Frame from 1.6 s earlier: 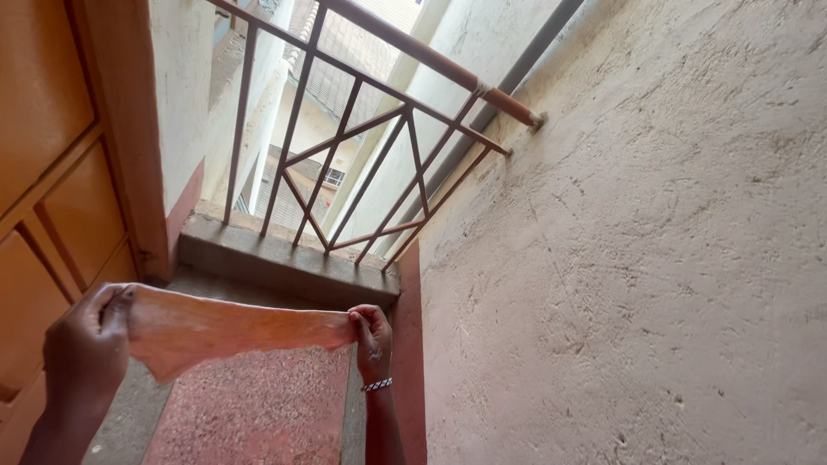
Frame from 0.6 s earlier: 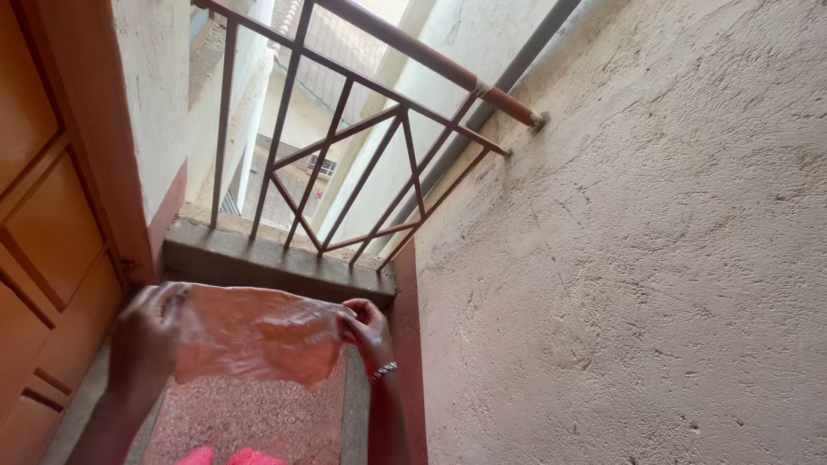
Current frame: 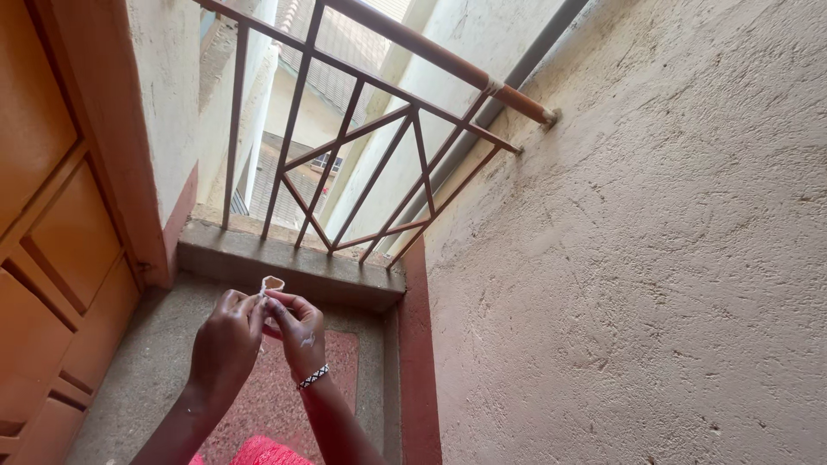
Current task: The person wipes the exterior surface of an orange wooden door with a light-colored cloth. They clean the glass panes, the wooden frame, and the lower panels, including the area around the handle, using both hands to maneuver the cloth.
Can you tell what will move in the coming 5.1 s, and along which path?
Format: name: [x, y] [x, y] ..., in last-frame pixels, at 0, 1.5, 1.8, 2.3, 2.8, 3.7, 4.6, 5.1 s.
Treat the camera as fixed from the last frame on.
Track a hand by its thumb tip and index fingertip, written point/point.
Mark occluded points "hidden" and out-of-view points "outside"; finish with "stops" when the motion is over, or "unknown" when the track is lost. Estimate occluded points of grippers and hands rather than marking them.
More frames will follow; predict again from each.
light peach cleaning cloth: [271, 294] [177, 293] [109, 258] outside outside outside outside outside
left hand: [264, 304]/[259, 300] [120, 266]/[121, 259] [32, 268]/[28, 253] outside outside outside outside outside
right hand: [274, 300]/[267, 293] [254, 256]/[250, 257] [200, 238]/[197, 225] outside/[15, 162] outside outside outside outside

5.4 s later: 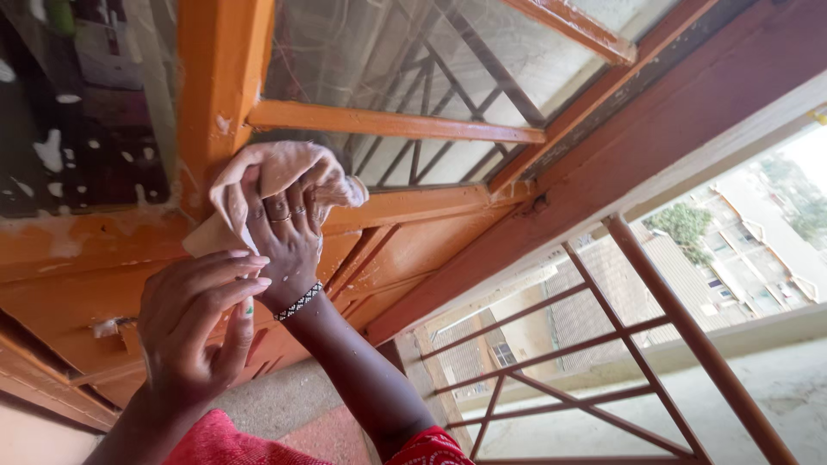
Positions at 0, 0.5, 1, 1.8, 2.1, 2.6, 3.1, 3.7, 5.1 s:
light peach cleaning cloth: [274, 181] [355, 211] [396, 212] [395, 216] [435, 197] [470, 180] [444, 152] [395, 136] outside
left hand: [247, 292]/[259, 281] [298, 303]/[309, 291] [287, 308]/[296, 295] [285, 287]/[296, 279] [309, 291]/[319, 284] [298, 290]/[305, 284] [290, 294]/[296, 282] [277, 275]/[284, 271] [183, 273]/[192, 267]
right hand: [233, 224]/[248, 178] [324, 244]/[337, 214] [388, 226]/[389, 200] [364, 214]/[405, 187] [404, 196]/[445, 184] [449, 166]/[478, 166] [412, 148]/[468, 122] [365, 124]/[385, 90] [222, 12]/outside

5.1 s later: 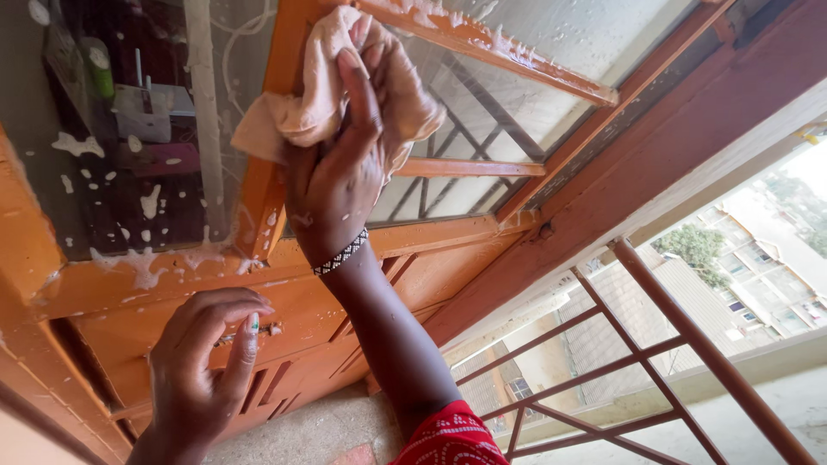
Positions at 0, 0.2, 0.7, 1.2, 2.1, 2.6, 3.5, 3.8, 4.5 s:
light peach cleaning cloth: [342, 93] [342, 106] [424, 91] [455, 119] [545, 131] [596, 155] [584, 188] [560, 213] [505, 253]
left hand: [252, 315]/[259, 309] [251, 320]/[260, 313] [263, 328]/[269, 322] [311, 260]/[326, 193] [363, 321]/[383, 253] [432, 349]/[457, 296] [447, 363]/[468, 325] [440, 363]/[460, 324] [431, 345]/[440, 322]
right hand: [304, 111]/[358, 68] [301, 131]/[340, 74] [402, 110]/[404, 73] [422, 125]/[463, 87] [521, 135]/[536, 103] [574, 157]/[618, 132] [552, 194]/[607, 187] [530, 223]/[588, 208] [476, 266]/[510, 241]

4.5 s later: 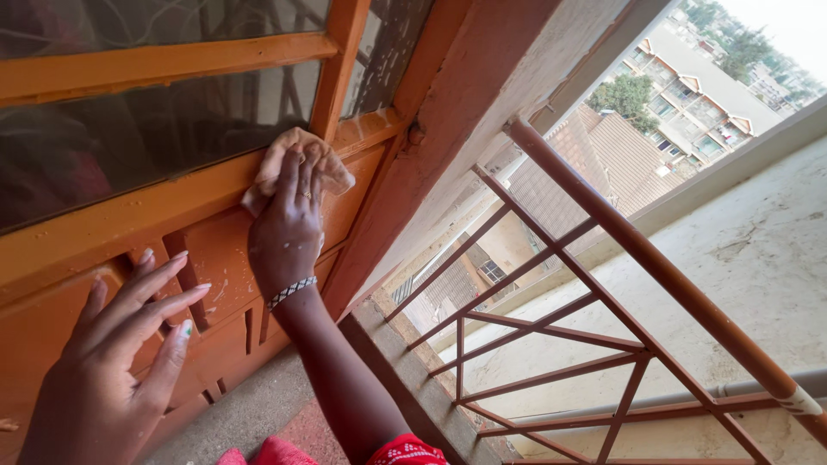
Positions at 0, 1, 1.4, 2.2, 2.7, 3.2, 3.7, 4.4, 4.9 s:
light peach cleaning cloth: [298, 168] [194, 212] outside outside outside outside outside outside outside
left hand: [184, 332]/[196, 295] [25, 427]/[49, 390] outside outside outside outside outside outside outside
right hand: [267, 197]/[297, 151] [174, 237]/[189, 187] outside outside outside outside outside outside outside

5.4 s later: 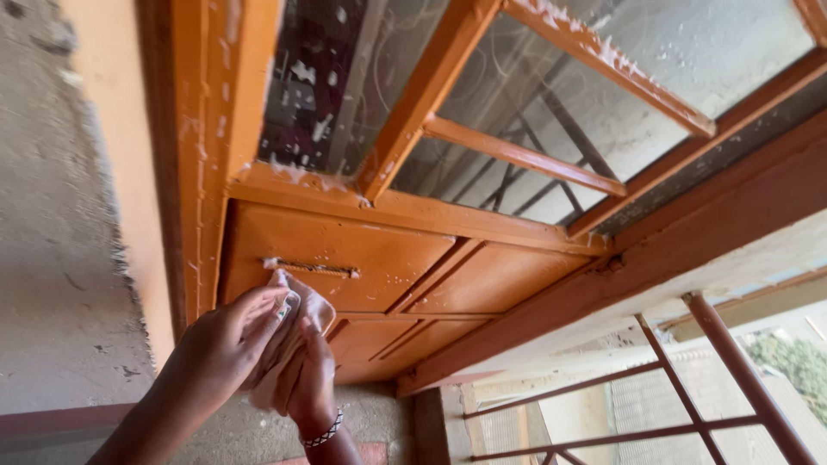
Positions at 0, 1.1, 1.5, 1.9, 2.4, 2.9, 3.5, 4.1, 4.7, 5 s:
light peach cleaning cloth: [291, 329] [238, 195] [247, 105] outside [223, 30] [227, 34] [191, 81] outside outside outside
left hand: [282, 315]/[285, 294] [162, 280]/[177, 202] [154, 254]/[128, 150] [142, 247]/[113, 139] [199, 211]/[165, 135] [223, 211]/[186, 144] [207, 205]/[190, 154] [232, 225]/[206, 152] [230, 219]/[200, 145] [226, 194]/[196, 121]
right hand: [310, 320]/[284, 301] [195, 204]/[199, 171] [196, 105]/[210, 65] outside [168, 70]/outside [141, 55]/outside [144, 112]/[160, 45] outside outside outside

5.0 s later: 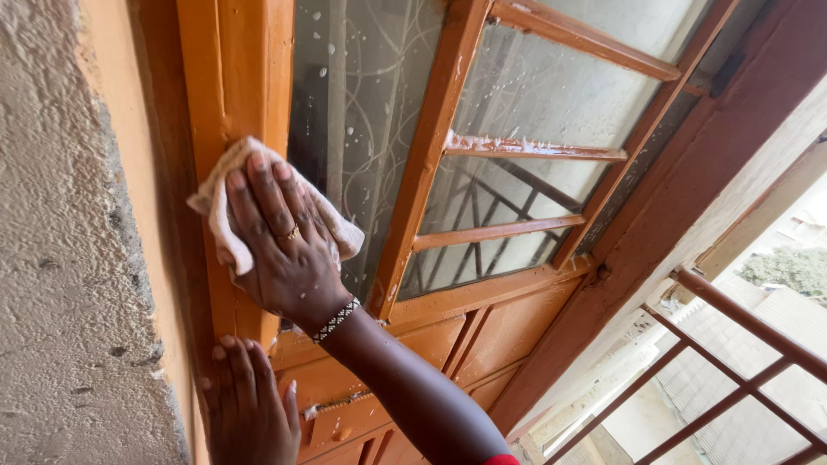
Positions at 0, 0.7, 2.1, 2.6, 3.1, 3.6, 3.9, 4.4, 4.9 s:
light peach cleaning cloth: [271, 207] [314, 109] [384, 208] [379, 291] [382, 366] [478, 402] [502, 453] [460, 446] [443, 463]
left hand: [292, 385]/[251, 336] [281, 360]/[243, 306] [293, 364]/[243, 313] [310, 372]/[265, 316] [346, 372]/[337, 334] [405, 408]/[403, 393] [444, 444]/[439, 421] [425, 432]/[436, 427] [417, 457]/[421, 431]
right hand: [229, 243]/[238, 177] [283, 101]/[307, 34] [368, 208]/[406, 170] [362, 292]/[387, 260] [424, 363]/[429, 328] [520, 359]/[494, 345] [538, 419]/[510, 404] outside/[455, 452] outside

